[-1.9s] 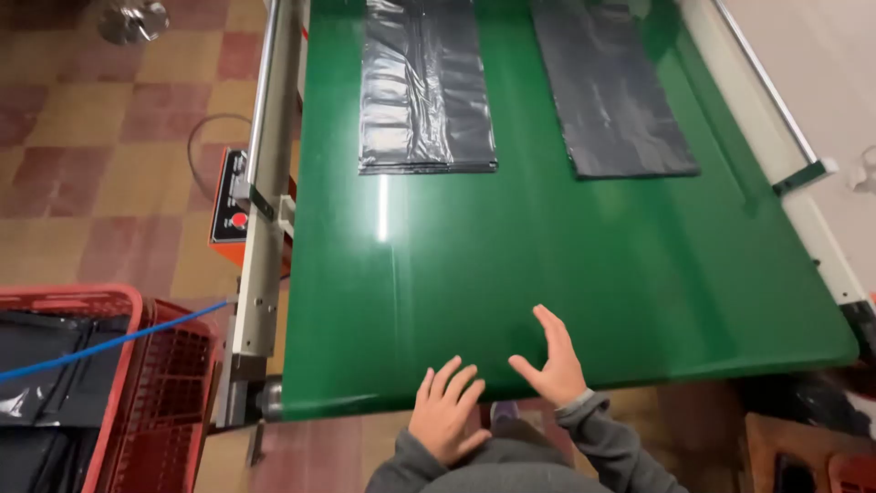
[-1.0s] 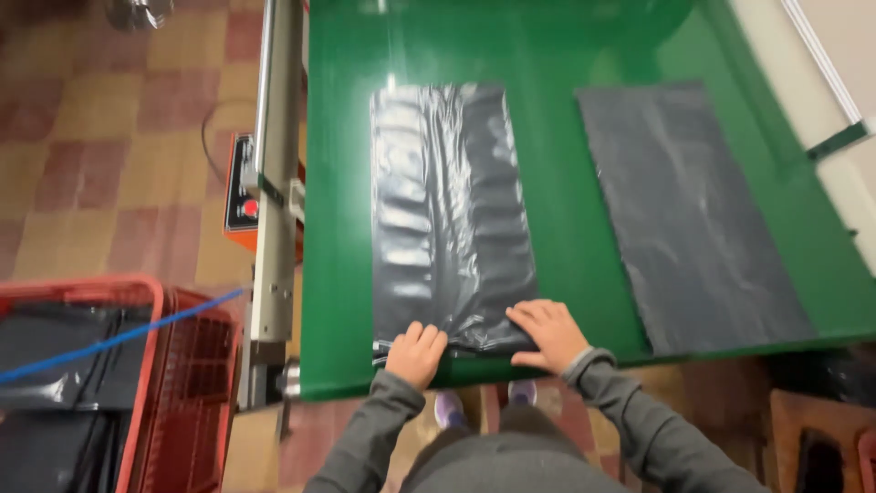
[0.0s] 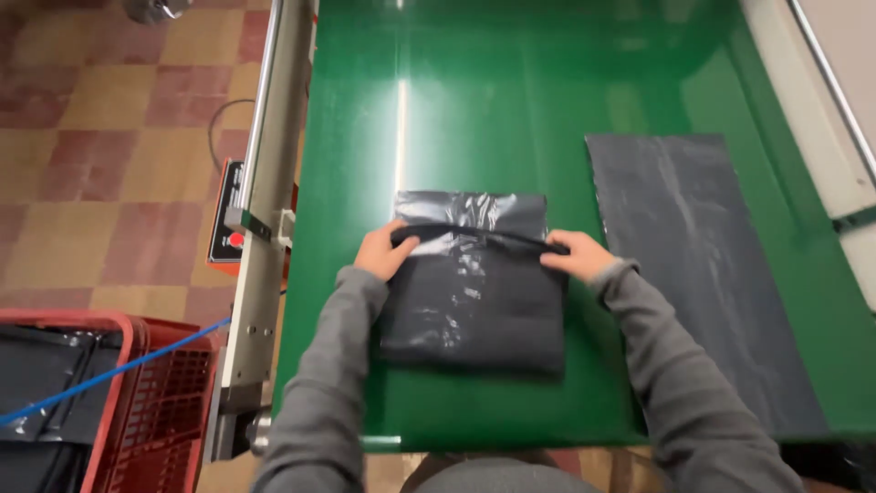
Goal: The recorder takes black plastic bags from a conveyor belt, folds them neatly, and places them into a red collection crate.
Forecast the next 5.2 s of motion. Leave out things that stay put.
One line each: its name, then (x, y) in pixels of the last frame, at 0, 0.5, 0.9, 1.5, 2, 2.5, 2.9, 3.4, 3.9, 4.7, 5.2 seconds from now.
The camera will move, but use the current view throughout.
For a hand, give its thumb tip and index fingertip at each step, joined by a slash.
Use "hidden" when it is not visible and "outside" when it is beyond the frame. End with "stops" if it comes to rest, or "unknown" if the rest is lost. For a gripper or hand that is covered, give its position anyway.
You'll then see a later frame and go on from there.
black plastic bag: (474, 285) (482, 287) (477, 293) (489, 327) (511, 343) (499, 311) (518, 310) stops
black plastic bag: (698, 274) (698, 274) (698, 274) (698, 274) (698, 274) (698, 274) (685, 243) (667, 261) (629, 256) (657, 255) (672, 263)
left hand: (416, 239)/(409, 231) (427, 223)/(407, 210) (366, 256)/(424, 254) (492, 332)/(486, 290) (461, 415)/(457, 406) (464, 301)/(449, 307) (630, 416)/(656, 362) (655, 337)/(648, 330) (543, 214)/(532, 216) (547, 239)/(572, 239) (613, 324)/(608, 322)
right hand: (542, 260)/(545, 253) (513, 237)/(520, 209) (541, 292)/(530, 283) (457, 318)/(466, 279) (481, 421)/(477, 375) (527, 329)/(526, 333) (677, 400)/(685, 342) (819, 344)/(801, 328) (659, 185)/(662, 173) (734, 269)/(726, 261) (672, 330)/(656, 294)

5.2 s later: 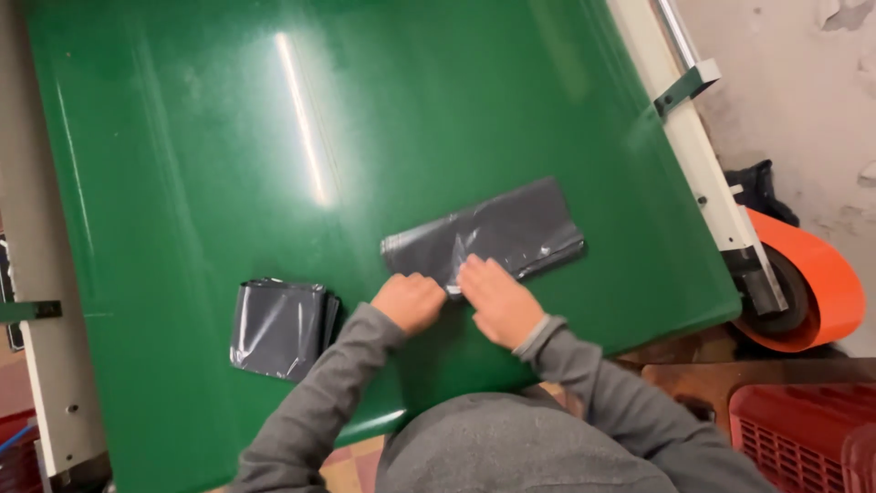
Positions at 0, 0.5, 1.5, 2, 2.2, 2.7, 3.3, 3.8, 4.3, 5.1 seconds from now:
black plastic bag: (486, 238) (500, 250) (310, 271) (328, 273) (334, 275) (426, 369) outside outside hidden hidden
black plastic bag: hidden hidden hidden outside outside outside outside outside outside (195, 218)
left hand: (434, 306)/(431, 302) (471, 226)/(461, 230) (323, 226)/(304, 221) (344, 240)/(323, 207) (342, 235)/(316, 213) (433, 299)/(435, 276) (666, 449)/(699, 431) (622, 456)/(635, 438) (426, 413)/(421, 387) (183, 418)/(161, 380)
right hand: (480, 314)/(461, 279) (533, 264)/(522, 259) (374, 255)/(398, 219) (327, 311)/(337, 251) (328, 307)/(337, 248) (423, 317)/(456, 252) outside outside (487, 405)/(508, 370) (288, 407)/(264, 353)

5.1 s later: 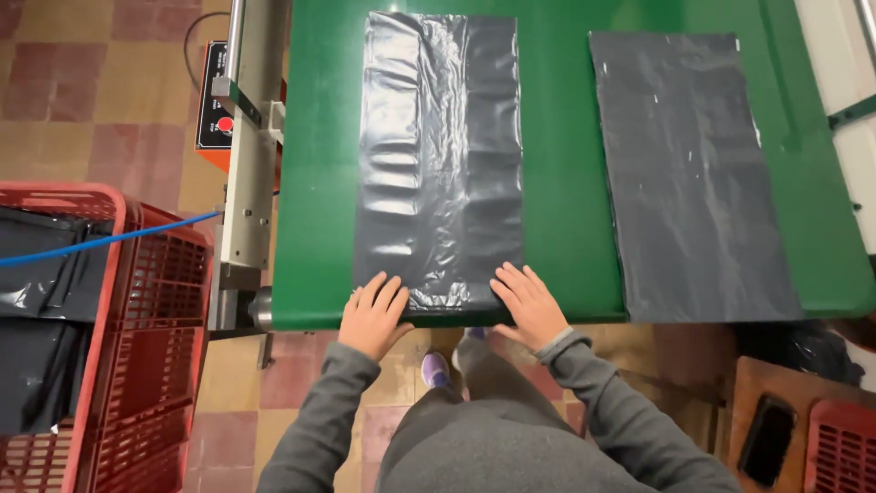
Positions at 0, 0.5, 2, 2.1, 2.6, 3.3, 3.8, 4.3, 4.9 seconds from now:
black plastic bag: (441, 162) (434, 214) (426, 237) (423, 244) (454, 282) (485, 249) (432, 234) stops
black plastic bag: (688, 175) (688, 175) (688, 175) (688, 175) (688, 175) (688, 175) (667, 221) (602, 209) (596, 193)
left hand: (410, 326)/(404, 289) (386, 362)/(384, 351) (339, 226)/(359, 219) (364, 260)/(336, 233) (430, 355)/(433, 345) (471, 265)/(448, 244) (588, 351)/(594, 337) (513, 169)/(507, 168) (515, 169)/(526, 172)
right hand: (497, 333)/(494, 280) (521, 348)/(506, 334) (484, 271)/(479, 264) (487, 278)/(481, 268) (441, 341)/(426, 315) (560, 328)/(565, 296) (676, 368)/(689, 314) (653, 169)/(655, 155) (619, 153)/(621, 137)

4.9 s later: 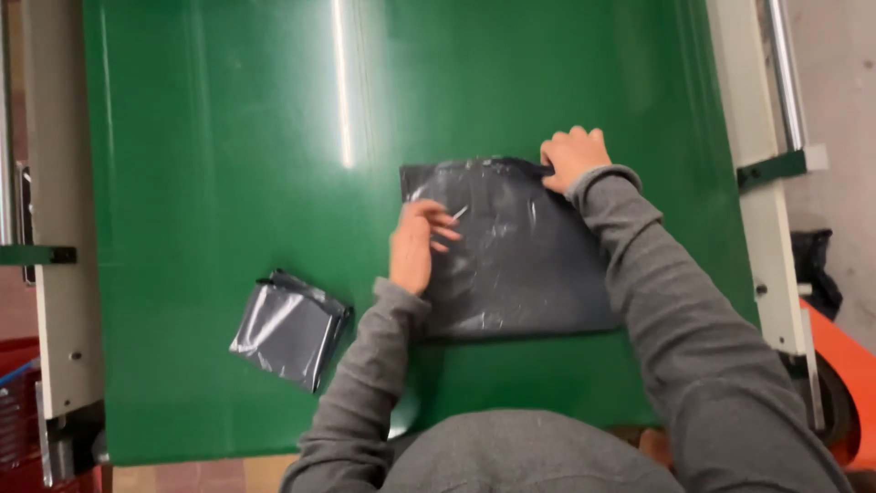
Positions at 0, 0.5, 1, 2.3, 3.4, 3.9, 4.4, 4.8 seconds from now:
black plastic bag: (504, 249) (508, 260) (525, 280) (348, 246) outside outside hidden hidden
left hand: (419, 214)/(439, 207) (394, 240)/(417, 225) (488, 348)/(493, 334) (320, 217)/(303, 210) outside (509, 448)/(529, 438) (534, 478)/(526, 468) (410, 390)/(407, 391)
right hand: (546, 182)/(549, 165) (573, 291)/(564, 281) (494, 345)/(482, 321) (374, 252)/(394, 213) outside outside outside (518, 419)/(523, 404)

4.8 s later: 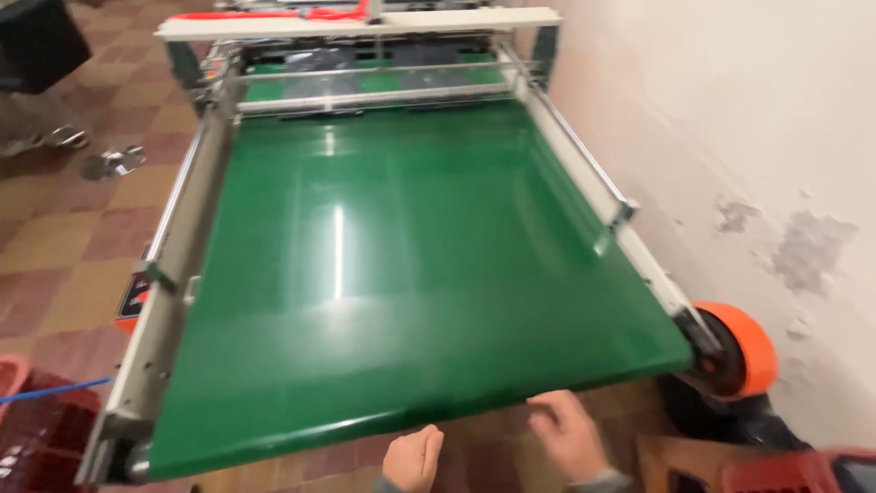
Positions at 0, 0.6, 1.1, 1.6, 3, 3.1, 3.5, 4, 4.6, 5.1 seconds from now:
black plastic bag: (323, 79) (323, 79) (323, 79) (323, 79) (427, 361) (428, 367) (418, 341) (414, 356) (432, 386) (449, 371)
left hand: (437, 433)/(436, 443) (396, 438)/(381, 409) (406, 469)/(393, 421) (401, 453)/(369, 396) (360, 305)/(350, 300) (359, 309)/(350, 308) (414, 344)/(406, 335) (327, 349)/(360, 350) (395, 467)/(397, 454) (429, 369)/(412, 368)
right hand: (537, 418)/(537, 401) (425, 419)/(420, 377) (427, 440)/(422, 379) (430, 458)/(419, 398) (472, 296)/(472, 300) (467, 287)/(469, 293) (453, 313)/(452, 300) (470, 390)/(461, 381) (419, 464)/(405, 432) (470, 401)/(471, 407)

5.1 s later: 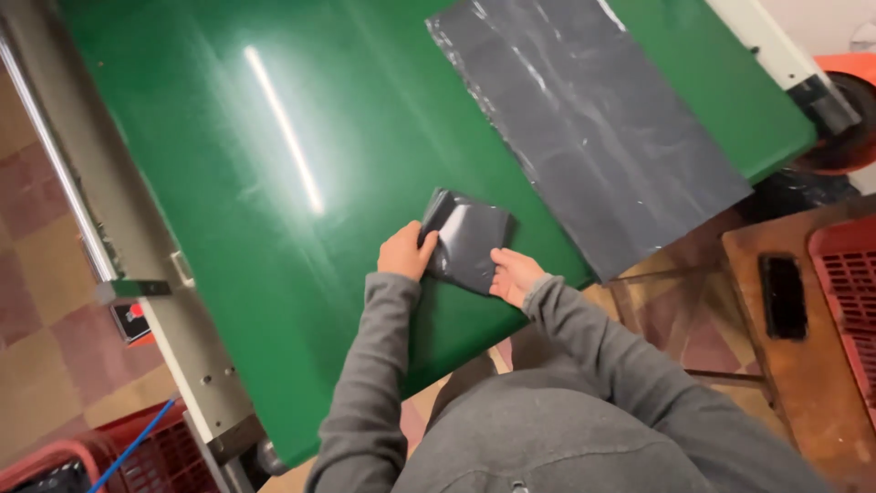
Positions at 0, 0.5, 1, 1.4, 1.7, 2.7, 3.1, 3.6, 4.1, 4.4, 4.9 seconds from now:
black plastic bag: (465, 242) (438, 190) (438, 190) (438, 190) (438, 190) (438, 190) (438, 190) (438, 190) (438, 190) hidden hidden
black plastic bag: (582, 123) (593, 64) (580, 58) (531, 108) (534, 65) (572, 67) (589, 96) (615, 90) (499, 144) (430, 171) (525, 159)
left hand: (440, 235)/(420, 238) (602, 264)/(613, 210) (512, 159)/(510, 169) (439, 141)/(424, 146) (516, 111)/(489, 106) (529, 196)/(528, 191) (534, 111)/(553, 135) (573, 82)/(554, 89) (491, 142)/(475, 139) (419, 154)/(401, 152) (471, 164)/(466, 149)
right hand: (493, 251)/(494, 256) (685, 227)/(671, 153) (667, 71)/(663, 61) (525, 65)/(515, 40) (526, 56)/(517, 44) (568, 178)/(540, 153) (608, 174)/(601, 177) (632, 128)/(636, 124) (543, 147)/(547, 101) (469, 171)/(477, 139) (488, 170)/(491, 118)

